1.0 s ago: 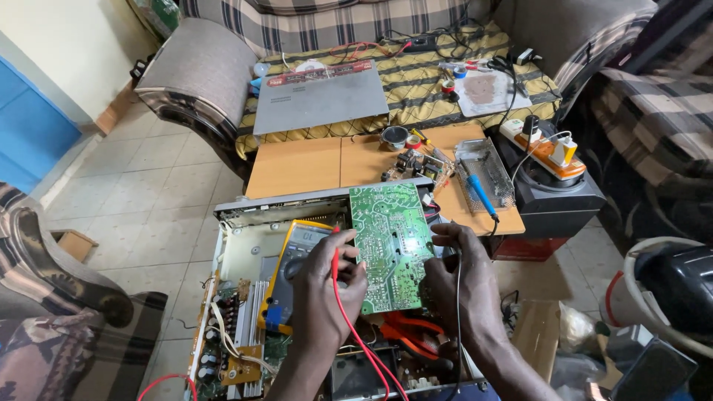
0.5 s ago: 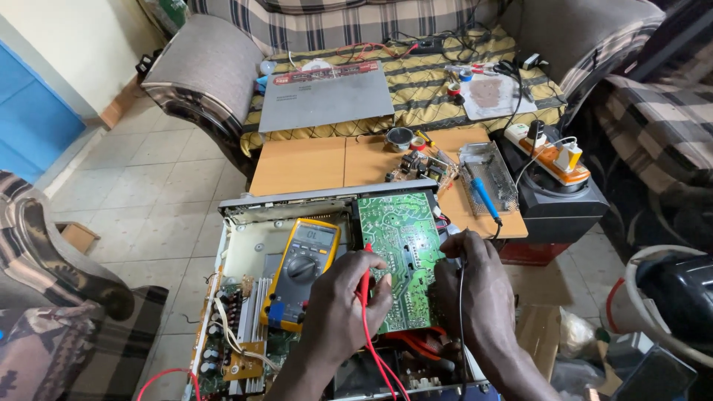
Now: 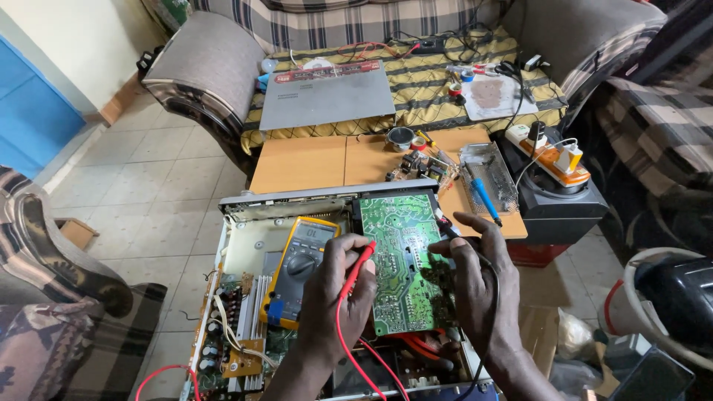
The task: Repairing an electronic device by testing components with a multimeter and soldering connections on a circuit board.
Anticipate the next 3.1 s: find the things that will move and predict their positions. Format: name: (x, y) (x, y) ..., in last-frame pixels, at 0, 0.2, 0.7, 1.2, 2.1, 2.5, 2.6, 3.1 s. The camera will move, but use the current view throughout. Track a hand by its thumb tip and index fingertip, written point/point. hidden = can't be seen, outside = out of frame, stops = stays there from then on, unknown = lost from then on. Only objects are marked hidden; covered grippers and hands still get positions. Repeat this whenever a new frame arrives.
red multimeter probe: (360, 264) (361, 262) (361, 275) stops
black multimeter probe: (451, 233) (441, 233) (451, 249) (450, 250) (446, 251) stops
left hand: (371, 267)/(369, 247) (372, 263)/(375, 253) (372, 278)/(372, 279) stops
right hand: (460, 244)/(447, 225) (436, 239)/(430, 232) (432, 253)/(424, 257) (429, 253)/(421, 256) (423, 255)/(417, 258) (422, 253)/(416, 255) (422, 253)/(416, 257) (423, 249)/(417, 251)

